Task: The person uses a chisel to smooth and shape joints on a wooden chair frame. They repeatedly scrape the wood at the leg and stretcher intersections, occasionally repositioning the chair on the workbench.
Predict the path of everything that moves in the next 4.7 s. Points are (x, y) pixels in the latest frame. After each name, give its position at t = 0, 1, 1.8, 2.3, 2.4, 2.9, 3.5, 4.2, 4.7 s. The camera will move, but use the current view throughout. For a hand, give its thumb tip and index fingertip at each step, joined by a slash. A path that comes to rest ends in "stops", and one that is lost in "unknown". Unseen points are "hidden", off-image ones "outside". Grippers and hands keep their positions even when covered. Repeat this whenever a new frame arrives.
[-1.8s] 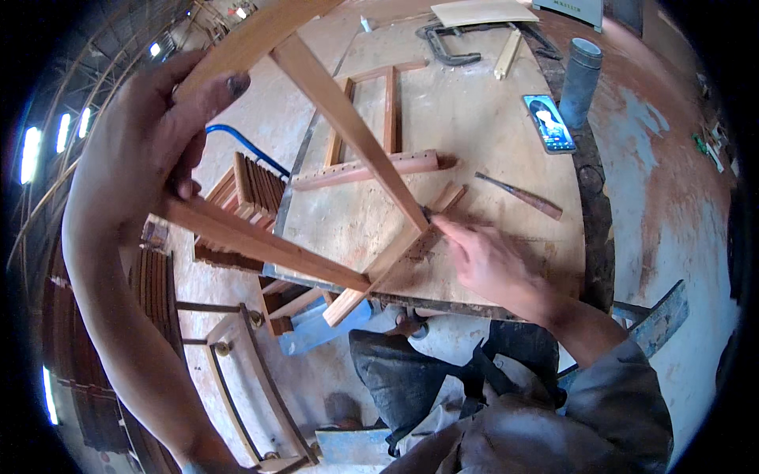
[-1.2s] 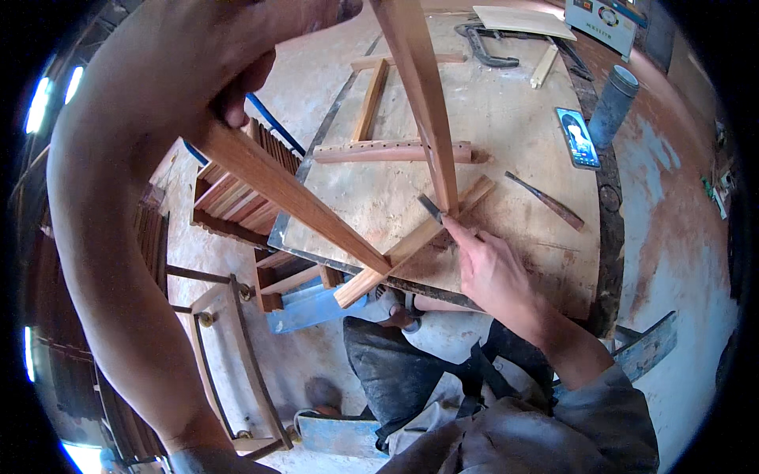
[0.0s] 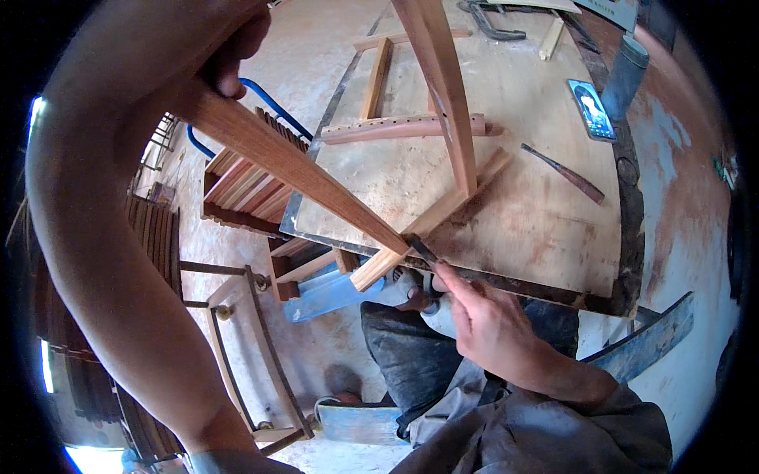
wooden chair frame: (448, 95) (442, 106) (406, 109) (399, 111) (393, 113) (397, 104) (408, 105) (472, 75) (570, 252)
bent offset chisel with reddish handle: (438, 264) (414, 236) (406, 279) (402, 266) (386, 247) (402, 276) (394, 248) (604, 284) (660, 320)
left hand: outside outside outside/(266, 18) outside/(282, 10) outside/(279, 18) outside outside/(275, 29) outside/(333, 17) (597, 391)/(607, 333)
right hand: (459, 300)/(448, 262) (436, 274)/(427, 237) (442, 317)/(423, 268) (432, 297)/(408, 253) (429, 289)/(404, 243) (435, 309)/(416, 263) (422, 289)/(407, 243) (579, 303)/(579, 302) (638, 329)/(638, 332)

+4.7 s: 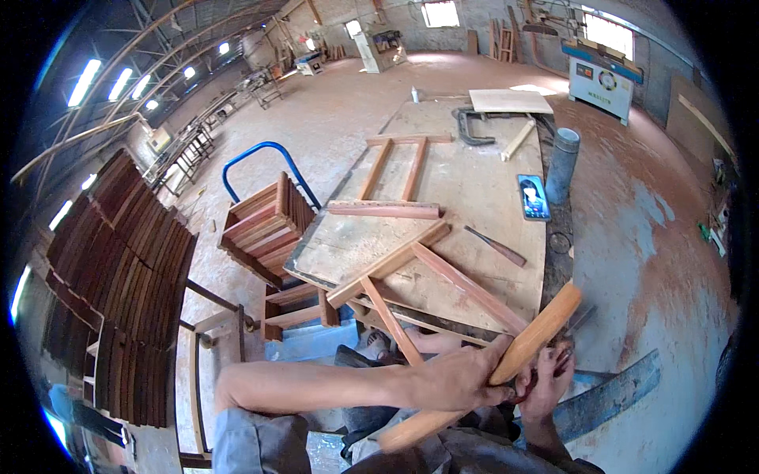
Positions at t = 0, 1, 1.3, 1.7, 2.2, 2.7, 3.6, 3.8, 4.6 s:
wooden chair frame: (465, 284) (403, 209) (381, 183) (387, 177) (387, 179) (378, 191) (362, 191) (361, 190) (369, 189)
bent offset chisel with reddish handle: (562, 339) (511, 313) (499, 288) (507, 311) stops
straight chisel with brown wooden handle: (496, 245) (496, 245) (496, 245) (499, 247) (477, 259) (451, 290) (441, 290) stops
left hand: (501, 393)/(507, 349) (303, 162)/(298, 139) (297, 134)/(298, 105) (331, 142)/(314, 119) (347, 125)/(329, 117) (323, 110)/(309, 114) (291, 101)/(279, 99) (295, 102)/(279, 99) (312, 100)/(281, 116)
right hand: (544, 350)/(550, 356) (497, 325)/(504, 325) (502, 307)/(506, 296) (510, 269)/(512, 249) (478, 272)/(481, 261) (454, 312)/(451, 281) (445, 316)/(442, 286) (442, 316)/(440, 285) (440, 321)/(440, 288)

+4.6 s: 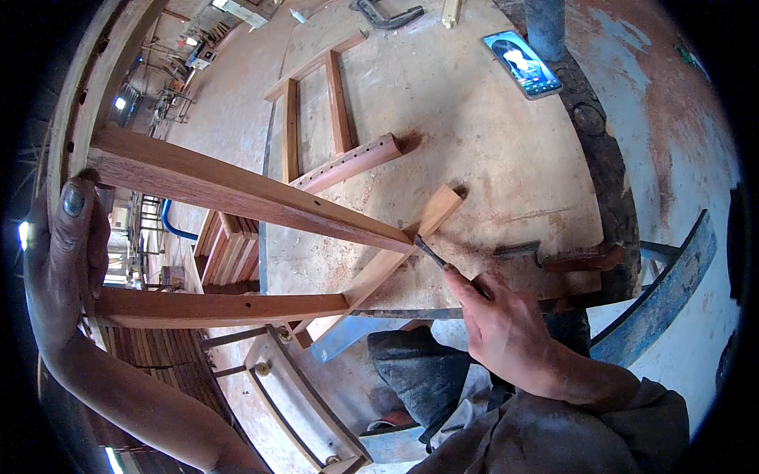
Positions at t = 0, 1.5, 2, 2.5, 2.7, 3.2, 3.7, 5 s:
wooden chair frame: (263, 199) (281, 196) (269, 199) (267, 196) (272, 187) (248, 216) (222, 222) (231, 224)
straight chisel with brown wooden handle: (453, 271) (452, 282) (452, 281) (437, 256) (469, 245) (451, 273) (424, 259) (405, 246)
left hand: (74, 191)/(89, 220) (98, 164)/(115, 175) (92, 165)/(106, 187) (96, 162)/(108, 184) (92, 157)/(110, 174) (99, 120)/(122, 169) (111, 118)/(118, 189) (105, 119)/(117, 188)
right hand: (472, 312)/(453, 270) (463, 296)/(445, 264) (468, 290)/(445, 262) (453, 277)/(437, 239) (491, 280)/(471, 241) (479, 298)/(452, 266) (455, 282)/(432, 257) (441, 280)/(418, 252)

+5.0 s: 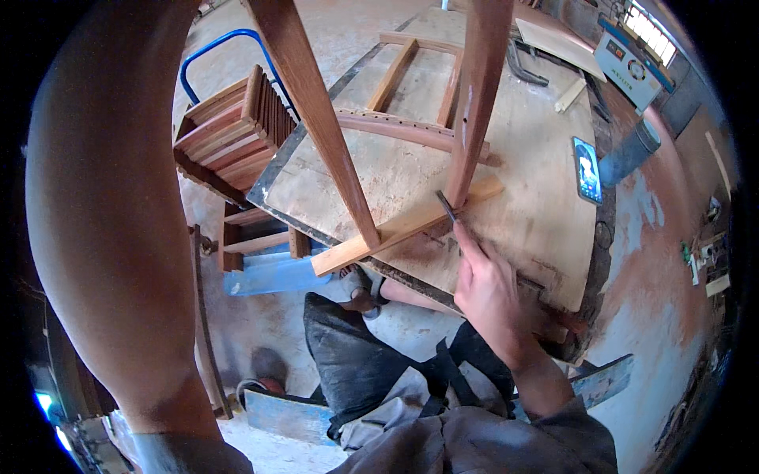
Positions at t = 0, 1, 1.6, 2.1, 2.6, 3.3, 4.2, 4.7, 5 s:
wooden chair frame: (474, 101) (486, 124) (470, 103) (471, 105) (481, 96) (497, 94) (473, 95) (442, 94) (442, 95)
bent offset chisel with reddish handle: (550, 308) (550, 308) (550, 308) (550, 308) (543, 304) (492, 219) (497, 223) (466, 202) (470, 205)
straight chisel with brown wooden handle: (459, 228) (401, 285) (386, 290) (478, 291) (559, 232) stops
right hand: (467, 272)/(462, 239) (405, 321)/(404, 272) (396, 331)/(389, 283) (485, 317)/(489, 283) (553, 288)/(560, 264) (496, 253)/(493, 218) (494, 251)/(498, 215) (463, 253)/(468, 209) (468, 250)/(470, 213)

